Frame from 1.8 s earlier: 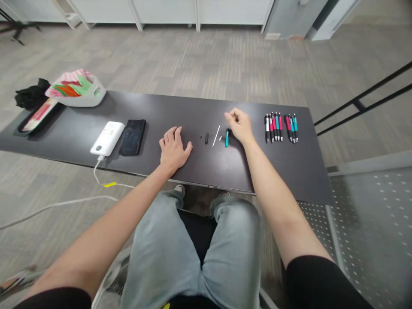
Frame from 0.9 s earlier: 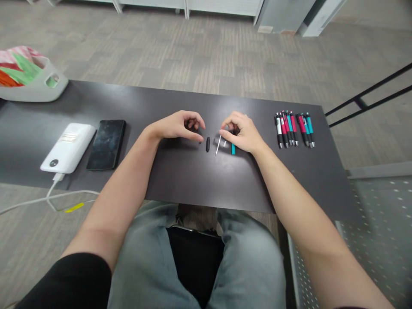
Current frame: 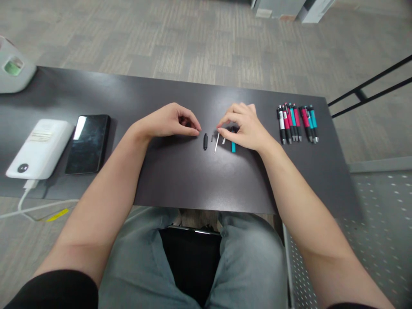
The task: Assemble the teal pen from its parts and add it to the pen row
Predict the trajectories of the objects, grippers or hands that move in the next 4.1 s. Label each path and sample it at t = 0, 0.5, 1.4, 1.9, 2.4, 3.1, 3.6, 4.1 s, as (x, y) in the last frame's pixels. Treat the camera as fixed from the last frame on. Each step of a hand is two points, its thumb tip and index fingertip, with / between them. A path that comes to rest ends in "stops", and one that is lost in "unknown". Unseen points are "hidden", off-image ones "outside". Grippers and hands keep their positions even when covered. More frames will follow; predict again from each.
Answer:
teal pen barrel: (233, 144) (233, 142) (254, 81) (259, 75) (252, 79) (237, 86) (231, 100) (227, 104)
small white click piece: (224, 142) (224, 142) (224, 142) (224, 142) (229, 128) (210, 94) hidden hidden
left hand: (200, 136)/(198, 133) (204, 138)/(201, 130) (226, 139)/(220, 141) (227, 149)/(222, 139) (227, 128)/(223, 129) (221, 95)/(206, 100) (223, 106)/(212, 105) (221, 108)/(210, 102)
right hand: (218, 130)/(219, 130) (225, 132)/(231, 128) (254, 76)/(259, 90) (257, 75)/(249, 81) (252, 76)/(249, 85) (231, 102)/(233, 99) (226, 110)/(232, 108) (227, 111)/(228, 111)

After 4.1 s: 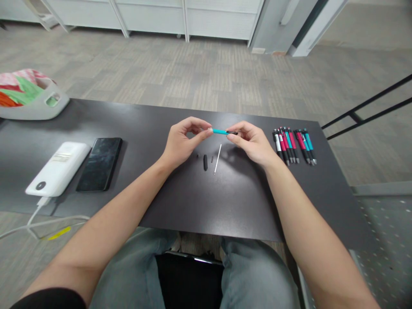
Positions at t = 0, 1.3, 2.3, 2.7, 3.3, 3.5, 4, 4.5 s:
teal pen barrel: (223, 132) (239, 118) (228, 131) (228, 131) (222, 137) stops
white ink refill: (218, 158) (233, 175) (207, 128) (206, 127) (206, 136) (205, 137) (211, 129) (212, 130)
left hand: (218, 135)/(210, 128) (223, 172)/(219, 173) (205, 128)/(203, 129) (204, 127)/(201, 128) (213, 136)/(209, 138) (215, 139)/(210, 129) (214, 127)/(208, 128) (214, 132)/(211, 134)
right hand: (224, 136)/(226, 135) (231, 126)/(231, 123) (226, 134)/(223, 133) (226, 133)/(223, 133) (220, 140)/(215, 138) (219, 141)/(214, 139) (217, 142)/(214, 139) (215, 145)/(213, 142)

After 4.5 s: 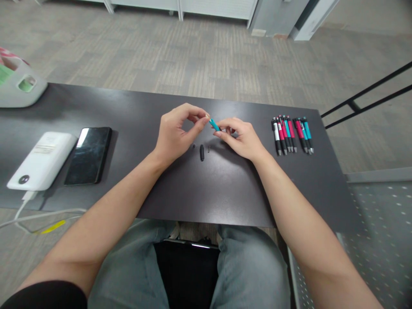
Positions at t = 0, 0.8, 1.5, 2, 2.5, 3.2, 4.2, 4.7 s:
teal pen barrel: (216, 126) (226, 112) (219, 123) (218, 125) (218, 125) (216, 125) (219, 121) (219, 121)
white ink refill: (209, 118) (225, 97) (212, 115) (207, 116) (208, 116) (206, 116) (213, 110) (213, 110)
small pen spring: (209, 149) hidden hidden (201, 108) (201, 109) (202, 112) (212, 107) (211, 108)
left hand: (211, 119)/(208, 122) (211, 155)/(208, 150) (203, 105)/(193, 103) (207, 110)/(198, 106) (205, 108)/(197, 105) (208, 111)/(199, 108) (209, 164)/(201, 142) (210, 162)/(206, 149)
right hand: (212, 134)/(210, 131) (220, 122)/(218, 119) (215, 132)/(214, 130) (213, 133)/(211, 131) (213, 133)/(211, 130) (213, 133)/(211, 130) (215, 131)/(215, 128) (214, 131)/(215, 128)

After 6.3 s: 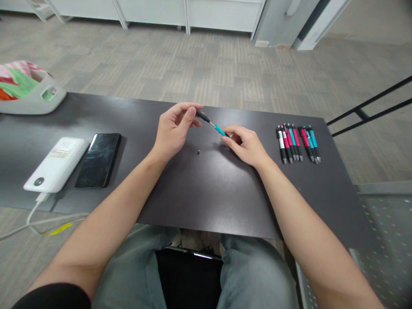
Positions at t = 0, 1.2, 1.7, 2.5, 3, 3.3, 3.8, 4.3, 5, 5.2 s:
teal pen barrel: (222, 132) (228, 126) (227, 130) (231, 135) (224, 133) (229, 135) (220, 135) (229, 124) (230, 135) (230, 134)
black pen grip: (203, 116) (210, 121) (212, 125) (214, 126) (214, 127) (215, 126) (209, 128) (221, 116) (213, 127) (213, 127)
small metal pen tip: (199, 152) (199, 152) (199, 152) (199, 152) (199, 152) (199, 152) (199, 152) (199, 151) (205, 123) (204, 121)
left hand: (200, 105)/(200, 109) (211, 118)/(202, 120) (213, 123)/(204, 121) (218, 125)/(206, 124) (218, 125)/(206, 124) (218, 123)/(208, 119) (224, 131)/(212, 129) (204, 159)/(200, 152) (212, 131)/(203, 120) (211, 129)/(202, 120)
right hand: (218, 138)/(217, 137) (230, 127)/(229, 129) (231, 124)/(229, 136) (218, 137)/(225, 137) (224, 130)/(224, 142) (221, 134)/(224, 139) (213, 139)/(213, 147) (226, 126)/(221, 133) (218, 138)/(223, 134) (220, 135)/(223, 134)

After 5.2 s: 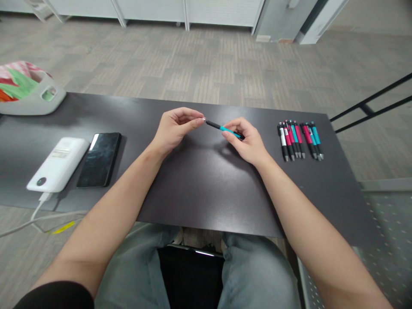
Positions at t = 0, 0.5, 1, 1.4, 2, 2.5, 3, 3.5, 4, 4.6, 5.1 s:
teal pen barrel: (231, 132) (226, 130) (232, 135) (231, 135) (229, 137) (230, 135) (230, 136) (230, 133) (228, 135) (235, 124) (235, 123)
small metal pen tip: (203, 119) (206, 124) (208, 125) (208, 125) (205, 128) (208, 128) hidden hidden hidden (206, 123) (206, 131)
left hand: (211, 126)/(202, 118) (215, 131)/(204, 122) (215, 129)/(205, 124) (216, 130)/(205, 125) (216, 123)/(202, 133) (217, 128)/(208, 130) (214, 127)/(206, 135) (216, 126)/(205, 138) (211, 126)/(202, 137) (206, 130)/(206, 123) (208, 133)/(205, 132)
right hand: (220, 133)/(223, 131) (223, 128)/(223, 137) (218, 132)/(221, 133) (217, 135)/(221, 134) (214, 138)/(218, 139) (216, 134)/(219, 139) (215, 135)/(217, 140) (216, 136)/(219, 134) (216, 136)/(217, 138) (232, 121)/(236, 122) (236, 119)/(237, 120)

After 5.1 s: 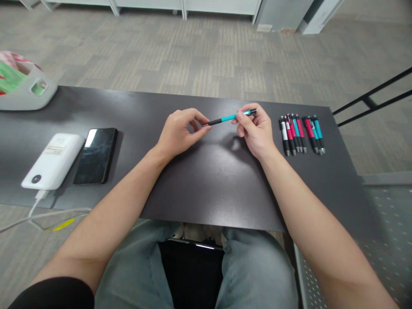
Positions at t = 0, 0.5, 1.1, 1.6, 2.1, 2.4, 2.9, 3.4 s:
teal pen barrel: (236, 117) (242, 114) (242, 116) (273, 109) (330, 129) (324, 129) (328, 130) (335, 131)
black pen grip: (215, 122) (231, 133) (233, 136) (266, 129) (331, 142) (326, 142) (330, 144) (337, 146)
small metal pen tip: (205, 125) (227, 143) (229, 146) (265, 138) (332, 150) (333, 151) (335, 152) (337, 154)
left hand: (208, 128)/(205, 126) (208, 115)/(200, 125) (209, 118)/(200, 127) (202, 111)/(197, 123) (198, 107)/(205, 123) (200, 111)/(207, 124) (206, 120)/(207, 128) (203, 113)/(199, 128)
right hand: (236, 113)/(237, 114) (238, 103)/(242, 97) (238, 108)/(243, 97) (267, 94)/(270, 99) (327, 120)/(335, 123) (317, 123)/(323, 126) (294, 94)/(294, 99) (192, 128)/(194, 132)

